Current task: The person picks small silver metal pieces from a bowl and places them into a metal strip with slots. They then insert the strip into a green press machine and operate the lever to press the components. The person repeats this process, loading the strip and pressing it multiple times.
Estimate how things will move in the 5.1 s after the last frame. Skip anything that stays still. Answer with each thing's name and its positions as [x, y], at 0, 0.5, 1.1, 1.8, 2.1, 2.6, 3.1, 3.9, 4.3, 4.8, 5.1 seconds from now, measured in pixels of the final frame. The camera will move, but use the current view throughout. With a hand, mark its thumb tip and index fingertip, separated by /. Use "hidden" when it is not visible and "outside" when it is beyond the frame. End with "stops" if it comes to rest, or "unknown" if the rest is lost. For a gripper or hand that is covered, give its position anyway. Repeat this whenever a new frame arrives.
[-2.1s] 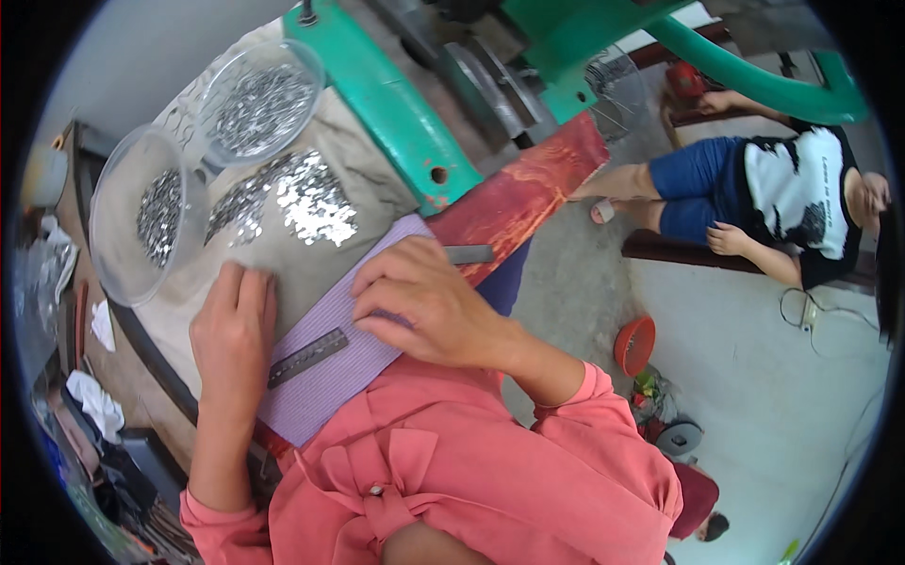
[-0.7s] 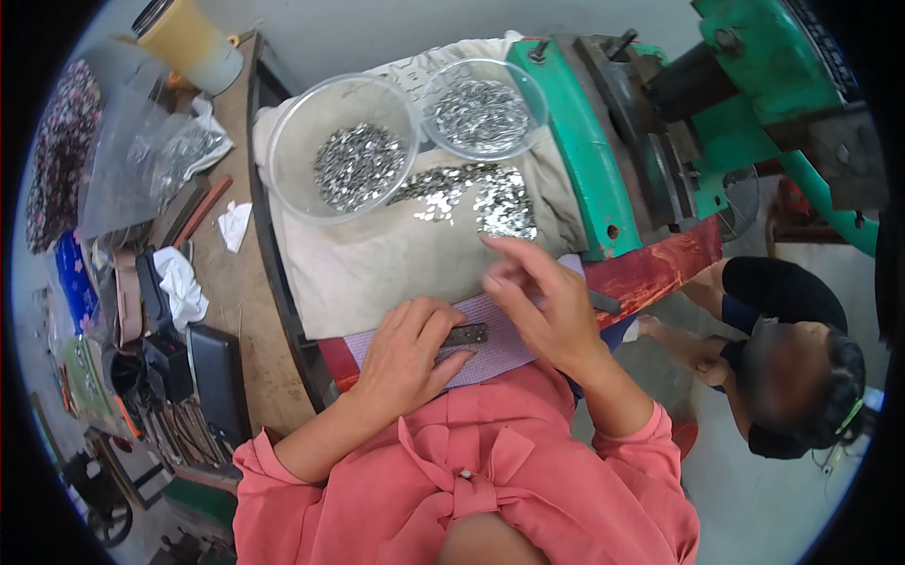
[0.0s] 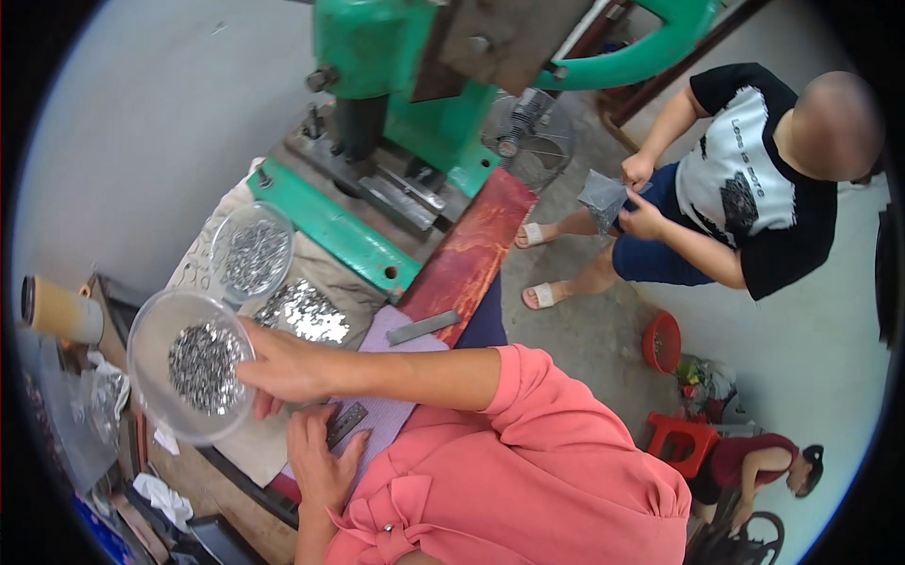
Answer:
slotted dark metal strip: [344, 425] [333, 428] [328, 428] [333, 429] [341, 424] [346, 422] [345, 422] [344, 414] [348, 407] stops
large clear plastic bowl: [192, 366] [528, 291] [700, 228] [702, 215] [621, 253] [151, 291] [178, 315] stops
left hand: [360, 437]/[331, 412] [346, 437]/[319, 409] [340, 433]/[313, 408] [356, 439]/[325, 410] [371, 432]/[341, 409] [373, 427]/[348, 409] [354, 433]/[338, 421] [356, 426]/[338, 415] stops
right hand: [243, 368]/[226, 320] [589, 323]/[561, 256] [719, 262]/[726, 235] [696, 264]/[719, 237] [648, 264]/[639, 234] [178, 253]/[162, 211] [272, 261]/[267, 249] [372, 403]/[368, 396] [378, 402]/[367, 397] [369, 390]/[353, 384] [349, 377]/[335, 371]

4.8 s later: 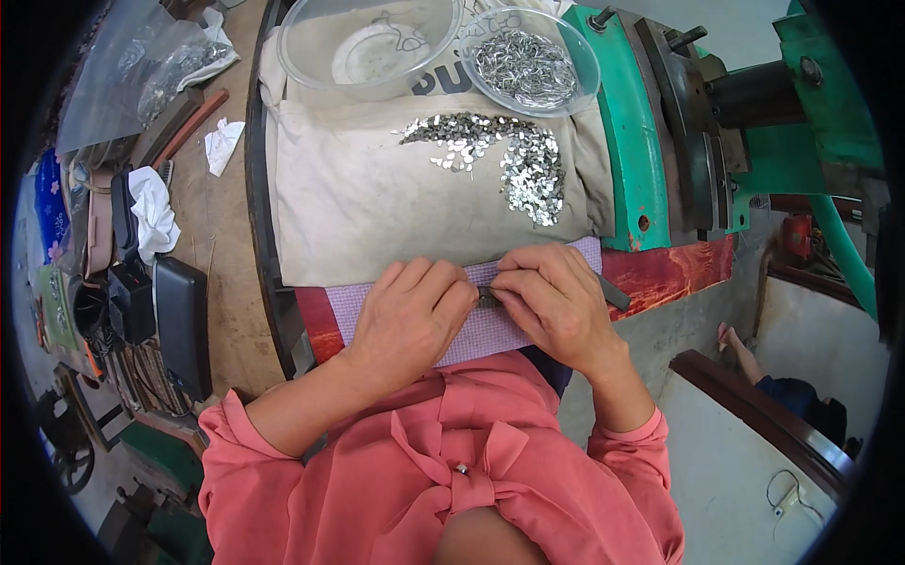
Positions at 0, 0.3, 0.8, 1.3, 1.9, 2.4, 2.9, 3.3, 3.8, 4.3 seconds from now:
slotted dark metal strip: [481, 297] [480, 300] [473, 305] [464, 306] [451, 278] [449, 280] [448, 272] stops
pinch of small silver metal pieces: hidden hidden hidden hidden hidden hidden hidden hidden [553, 81] [545, 61]
left hand: [464, 307]/[465, 295] [462, 310]/[465, 297] [457, 325]/[459, 293] [424, 326]/[428, 292] [424, 304]/[418, 266] [398, 307]/[396, 268] [412, 293]/[412, 255] [419, 292]/[420, 258] [424, 297]/[426, 260] [488, 78]/[483, 54]
right hand: [506, 296]/[506, 280] [499, 265]/[500, 250] [506, 316]/[502, 298] [509, 320]/[511, 290] [498, 296]/[498, 269] [544, 211]/[552, 193] [586, 86]/[587, 79] [572, 80]/[575, 76] [572, 86]/[574, 77] [546, 51]/[540, 62]

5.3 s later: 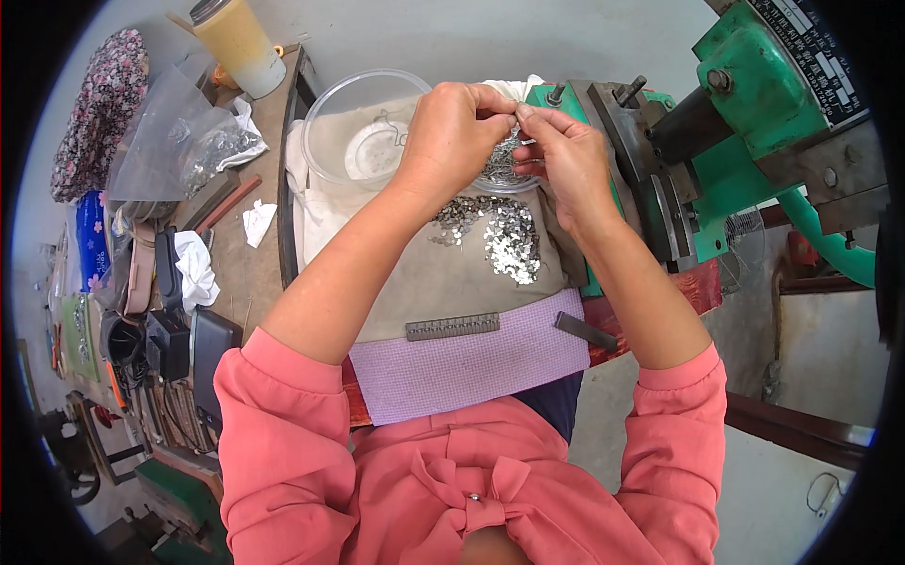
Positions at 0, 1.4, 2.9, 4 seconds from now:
pinch of small silver metal pieces: [516, 116] [527, 107] [487, 169] hidden
left hand: [503, 118]/[502, 113] [523, 113]/[526, 107] [468, 174]/[468, 165] [406, 351]/[402, 325]
right hand: [521, 108]/[505, 117] [535, 102]/[522, 114] [495, 171]/[498, 173] [471, 302]/[468, 295]

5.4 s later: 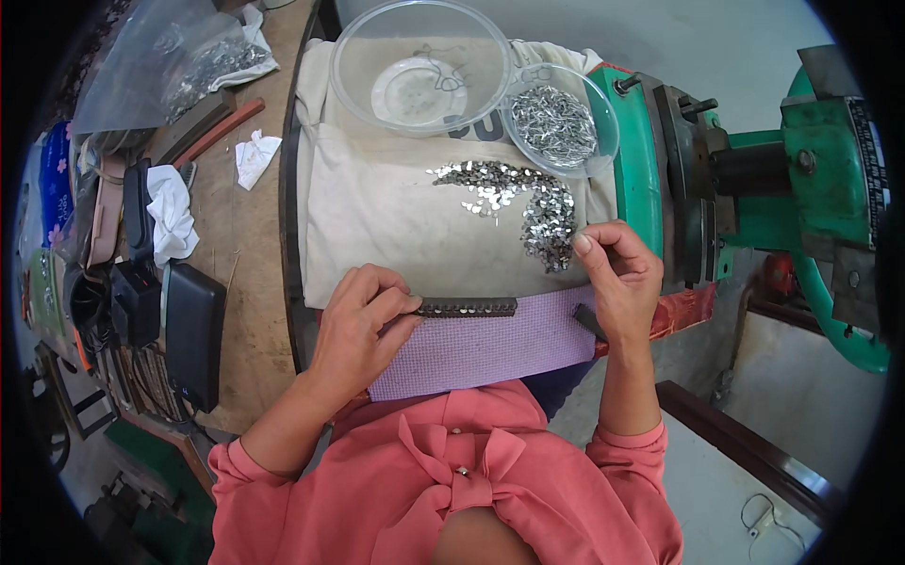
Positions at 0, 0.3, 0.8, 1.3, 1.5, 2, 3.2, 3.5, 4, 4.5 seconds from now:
slotted dark metal strip: [461, 307] [461, 307] [461, 304] [438, 304] [429, 303] [426, 303] [439, 304] [442, 304] stops
pinch of small silver metal pieces: [577, 239] [575, 240] [489, 265] [437, 288] [428, 292] [427, 297] hidden hidden hidden hidden
right hand: [574, 240]/[574, 238] [571, 241]/[572, 240] [497, 271]/[500, 260] [443, 297]/[448, 283] [435, 299]/[441, 287] [437, 302]/[441, 289] [451, 304]/[457, 291] [459, 305]/[465, 290] [464, 306]/[471, 289] [480, 306]/[486, 291]

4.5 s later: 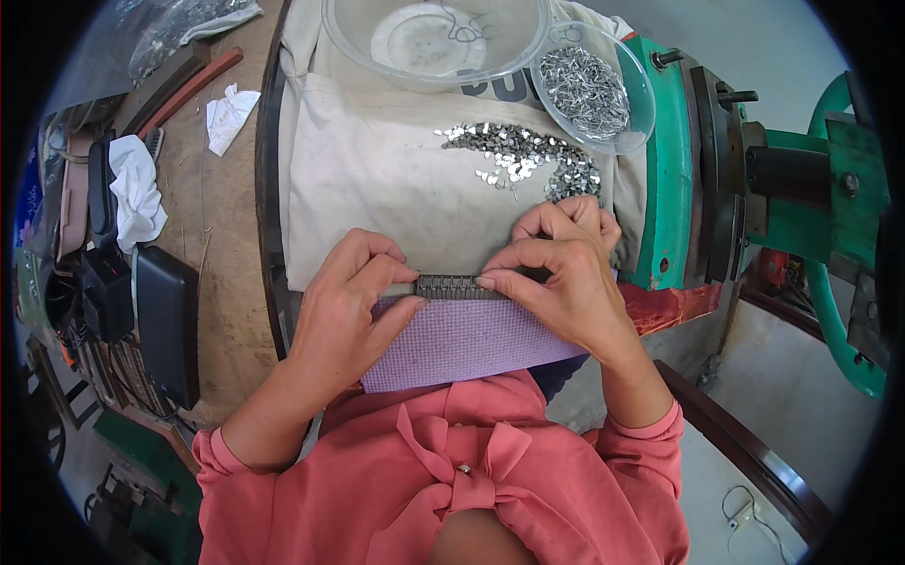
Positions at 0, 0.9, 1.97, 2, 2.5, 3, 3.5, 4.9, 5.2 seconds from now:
slotted dark metal strip: [452, 287] [455, 287] [457, 287] [457, 287] [460, 286] [464, 287] [451, 292] [409, 299] [407, 298]
left hand: [407, 307]/[405, 277] [404, 306]/[401, 278] [403, 305]/[399, 278] [403, 305]/[399, 278] [405, 302]/[398, 277] [406, 302]/[399, 278] [392, 310]/[387, 287] [342, 317]/[337, 291] [347, 316]/[342, 292]
right hand: [488, 289]/[495, 272] [497, 286]/[505, 267] [507, 286]/[513, 272] [508, 287]/[514, 274] [515, 287]/[520, 275] [546, 286]/[547, 273] [547, 279]/[549, 266] [491, 310]/[495, 305] [505, 311]/[507, 305]

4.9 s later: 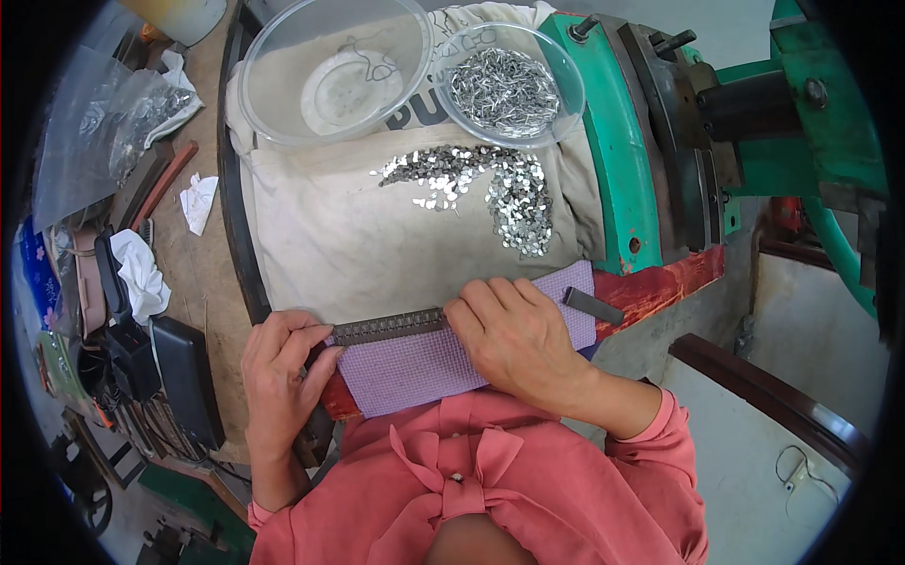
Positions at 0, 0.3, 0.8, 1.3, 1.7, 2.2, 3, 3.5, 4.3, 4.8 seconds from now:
slotted dark metal strip: [387, 328] [388, 326] [441, 313] [446, 316] [442, 315] [447, 314] [448, 305] [412, 317] [443, 309] [511, 313]
plain flat metal bar: [593, 305] [593, 305] hidden hidden hidden [589, 305] [600, 297] [464, 314] [446, 319] [536, 325]
left hand: [335, 352]/[323, 330] [339, 351]/[327, 331] [389, 341]/[380, 322] [393, 343]/[384, 330] [395, 341]/[384, 326] [398, 342]/[388, 329] [404, 329]/[393, 315] [389, 324]/[374, 317] [397, 335]/[386, 320] [443, 337]/[456, 308]
right hand: [466, 325]/[468, 319] [479, 324]/[479, 318] [527, 287]/[526, 270] [512, 301]/[512, 291] [502, 303]/[505, 292] [578, 317]/[591, 297] [605, 314]/[614, 289] [505, 322]/[500, 297] [497, 318]/[500, 289] [556, 333]/[570, 311]

